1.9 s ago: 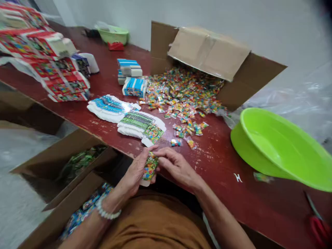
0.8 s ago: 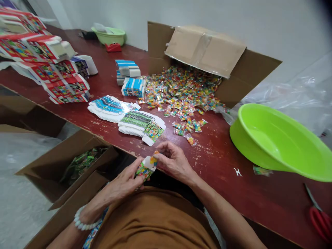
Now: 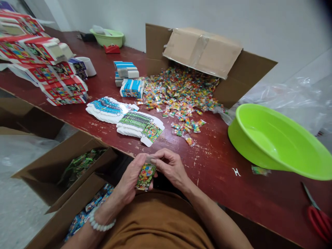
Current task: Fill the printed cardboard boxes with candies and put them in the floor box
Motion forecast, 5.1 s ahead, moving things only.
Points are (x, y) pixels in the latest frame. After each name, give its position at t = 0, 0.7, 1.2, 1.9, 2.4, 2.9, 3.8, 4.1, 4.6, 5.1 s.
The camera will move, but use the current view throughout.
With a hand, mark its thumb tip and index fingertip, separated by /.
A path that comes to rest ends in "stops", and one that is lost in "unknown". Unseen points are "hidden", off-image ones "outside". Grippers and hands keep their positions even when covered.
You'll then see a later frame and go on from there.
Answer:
green printed candy box: (151, 132) (151, 132) (151, 133) (147, 164) (148, 167) (142, 176) (150, 157) (149, 159) (148, 166) (146, 165)
left hand: (148, 154)/(153, 160) (148, 154)/(152, 148) unknown
right hand: (151, 161)/(151, 163) (144, 169)/(145, 163) (153, 132)/(162, 127) (156, 145)/(157, 143) (155, 162)/(157, 163) (154, 168)/(157, 170) (156, 147)/(157, 151) (155, 149)/(155, 147) (152, 151)/(154, 151) (148, 148)/(150, 152)

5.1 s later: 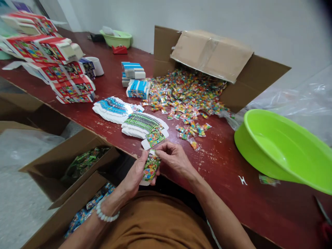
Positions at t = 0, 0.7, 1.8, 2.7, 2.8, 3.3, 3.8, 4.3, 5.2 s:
green printed candy box: (150, 168) (154, 176) (147, 172) (149, 177) (148, 177) hidden hidden hidden hidden
green printed candy box: (155, 137) (155, 137) (155, 137) (155, 137) (155, 137) (154, 138) (156, 153) (155, 167) (159, 162)
left hand: (148, 148)/(159, 167) (161, 170)/(159, 163) (150, 156)/(157, 162) (150, 152)/(163, 155) (151, 153)/(162, 155) (84, 145)/(80, 138) (143, 148)/(143, 140) (158, 177)/(165, 178) (166, 164)/(161, 158)
right hand: (153, 151)/(155, 154) (186, 142)/(186, 139) (162, 155)/(164, 150) (154, 163)/(155, 167) (154, 166)/(155, 169) (162, 137)/(167, 132) (166, 139)/(169, 141) (155, 165)/(158, 157) (164, 152)/(165, 157)

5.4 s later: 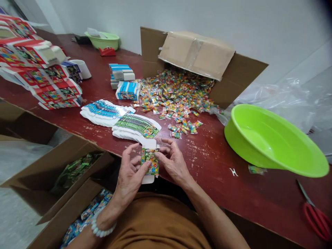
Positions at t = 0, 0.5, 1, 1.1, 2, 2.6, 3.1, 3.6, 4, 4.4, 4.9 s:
green printed candy box: (150, 161) (150, 171) (148, 172) (148, 170) (145, 187) (141, 174) (148, 167) (146, 174) (146, 173) (148, 174) (146, 176)
small wrapped candy: hidden hidden hidden hidden (191, 126) (165, 152) (154, 159) hidden hidden hidden hidden
left hand: (153, 160)/(141, 146) (154, 160)/(149, 156) (147, 151)/(155, 161) (146, 150)/(157, 164) (146, 178)/(146, 172) (149, 171)/(149, 164) (154, 170)/(153, 159) (149, 155)/(153, 159) (149, 156)/(151, 155) (151, 158)/(151, 156) (145, 153)/(157, 153)
right hand: (154, 153)/(158, 143) (153, 154)/(155, 150) (151, 155)/(154, 158) (150, 155)/(153, 155) (187, 127)/(188, 123) (168, 148)/(163, 145) (158, 154)/(158, 149) (156, 155)/(156, 149) (153, 159)/(153, 153) (151, 161)/(151, 155) (149, 163)/(150, 165)

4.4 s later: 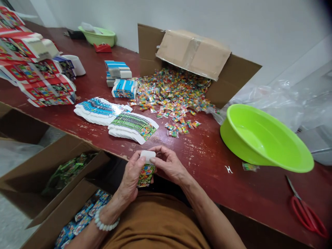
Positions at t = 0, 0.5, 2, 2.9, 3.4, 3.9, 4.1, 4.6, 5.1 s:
green printed candy box: (147, 131) (147, 131) (147, 130) (145, 172) (145, 164) (150, 162) (149, 169) (145, 169) (146, 168)
left hand: (149, 156)/(149, 155) (142, 152)/(154, 152) unknown
right hand: (149, 160)/(149, 154) (147, 162)/(147, 164) (153, 125)/(160, 127) (154, 166)/(156, 168) (150, 160)/(153, 153) (154, 153)/(155, 145) (153, 152)/(153, 154) (152, 152)/(152, 154) (150, 151)/(149, 154)

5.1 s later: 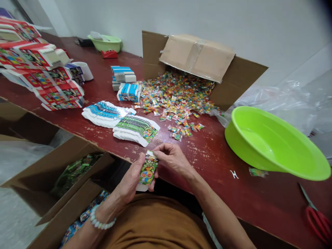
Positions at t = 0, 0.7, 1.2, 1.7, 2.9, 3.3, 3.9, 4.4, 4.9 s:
green printed candy box: (148, 171) (148, 175) (149, 180) hidden (147, 171) (145, 174) (143, 175) (105, 163) hidden
left hand: (147, 151)/(156, 169) (152, 155)/(160, 157) (152, 165)/(152, 159) unknown
right hand: (152, 153)/(152, 156) (153, 159)/(152, 161) (178, 134)/(173, 130) unknown

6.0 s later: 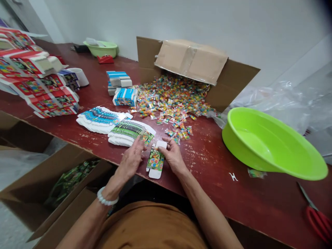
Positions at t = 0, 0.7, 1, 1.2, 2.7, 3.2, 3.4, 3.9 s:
green printed candy box: (156, 158) (141, 177) (142, 182) (144, 179) (147, 178) (144, 179) (145, 177) (144, 180)
left hand: (145, 139)/(148, 143) (149, 173)/(151, 184) (154, 187)/(153, 194) (158, 189)/(159, 185) (151, 165)/(146, 163) (144, 157)/(152, 156) (143, 156)/(153, 153) (145, 157)/(151, 153)
right hand: (157, 147)/(162, 139) (150, 162)/(152, 166) (149, 175)/(149, 162) (154, 178)/(147, 159) (150, 162)/(153, 154) (148, 160)/(152, 164) (148, 159)/(150, 159) (149, 168)/(147, 169)

